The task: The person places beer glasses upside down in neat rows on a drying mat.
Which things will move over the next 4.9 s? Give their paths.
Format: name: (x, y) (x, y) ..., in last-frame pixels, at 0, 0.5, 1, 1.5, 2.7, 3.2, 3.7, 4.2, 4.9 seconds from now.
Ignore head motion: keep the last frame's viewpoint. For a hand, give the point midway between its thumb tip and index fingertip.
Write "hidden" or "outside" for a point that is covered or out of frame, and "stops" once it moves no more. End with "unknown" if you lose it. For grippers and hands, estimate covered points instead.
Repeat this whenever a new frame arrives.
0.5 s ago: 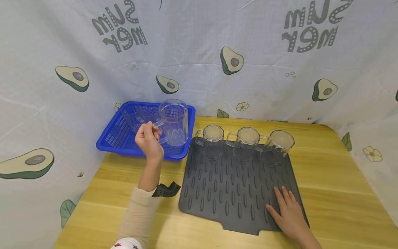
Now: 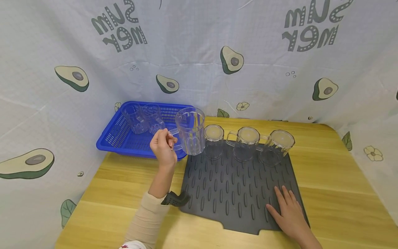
clear beer mug: (191, 130) (208, 140) (225, 152) (231, 159) (233, 163) (234, 163) (234, 165) (235, 167) (240, 177)
left hand: (174, 135) (191, 141) (208, 150) (214, 156) (217, 159) (217, 159) (218, 161) (218, 163) (222, 170)

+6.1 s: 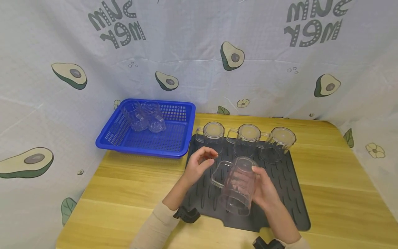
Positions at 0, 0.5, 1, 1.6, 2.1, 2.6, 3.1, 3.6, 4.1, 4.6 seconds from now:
clear beer mug: (240, 185) (239, 186) (241, 187) (242, 187) (242, 187) (244, 187) (255, 181) (270, 177) (281, 172) (284, 171)
left hand: (223, 158) (224, 162) (226, 168) (230, 175) (232, 177) (234, 177) (246, 173) (262, 167) (274, 163) (276, 161)
right hand: (254, 167) (255, 167) (253, 172) (252, 179) (252, 180) (254, 180) (268, 176) (283, 173) (294, 168) (298, 166)

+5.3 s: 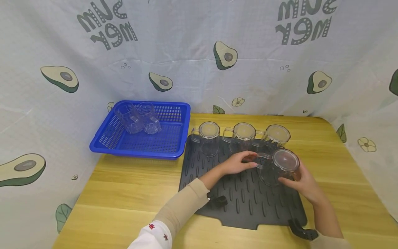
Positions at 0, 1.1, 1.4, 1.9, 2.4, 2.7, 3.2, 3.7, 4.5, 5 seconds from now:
clear beer mug: (149, 119) (149, 119) (149, 119) (149, 119) (150, 118) (151, 120) (154, 123) (156, 128) (161, 121) (167, 123)
left hand: (265, 160) (220, 152) (195, 135) (161, 124) (163, 122) (163, 122) (156, 120) (154, 121) (152, 116) (156, 120)
right hand: (290, 166) (290, 189) (288, 190) (287, 192) stops

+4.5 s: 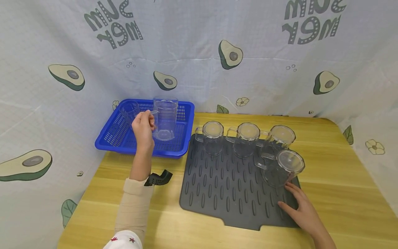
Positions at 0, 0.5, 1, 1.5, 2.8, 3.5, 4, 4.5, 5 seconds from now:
clear beer mug: (165, 120) (171, 122) (181, 126) (198, 136) (224, 152) (235, 158) (235, 159) (236, 160) (239, 168)
left hand: (156, 115) (160, 119) (167, 125) (182, 135) (211, 150) (217, 155) (217, 157) (218, 159) (221, 165)
right hand: (291, 195) (291, 196) (290, 195) (291, 195) (288, 196) (266, 184) (251, 175) (244, 174) (243, 170)

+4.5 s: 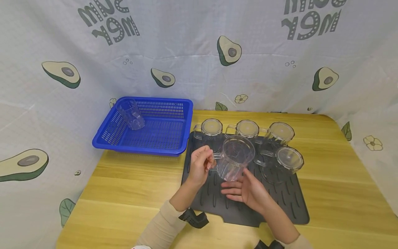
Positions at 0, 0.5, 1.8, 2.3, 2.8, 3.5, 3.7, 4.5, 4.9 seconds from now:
clear beer mug: (235, 158) (238, 167) (238, 184) (238, 187) (239, 187) (238, 189) (237, 187) (241, 180) (246, 175)
left hand: (217, 158) (220, 163) (216, 160) (210, 159) (212, 160) (222, 162) (224, 166) (236, 167) (241, 162)
right hand: (243, 172) (242, 168) (246, 164) (248, 163) (250, 164) (248, 176) (248, 177) (252, 175) (256, 169)

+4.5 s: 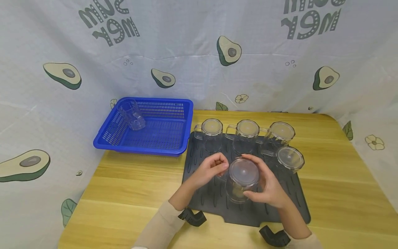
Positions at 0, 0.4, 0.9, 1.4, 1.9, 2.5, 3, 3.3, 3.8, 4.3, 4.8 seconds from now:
clear beer mug: (241, 180) (246, 174) (246, 169) stops
left hand: (236, 167) (241, 162) (242, 157) (243, 156) (244, 155) (237, 151) (213, 147) (192, 140) (165, 127) (152, 117) (143, 116)
right hand: (252, 175) (256, 169) (256, 163) (258, 161) (258, 162) (269, 164) (290, 179) (298, 189) (298, 194) (288, 201) (288, 201)

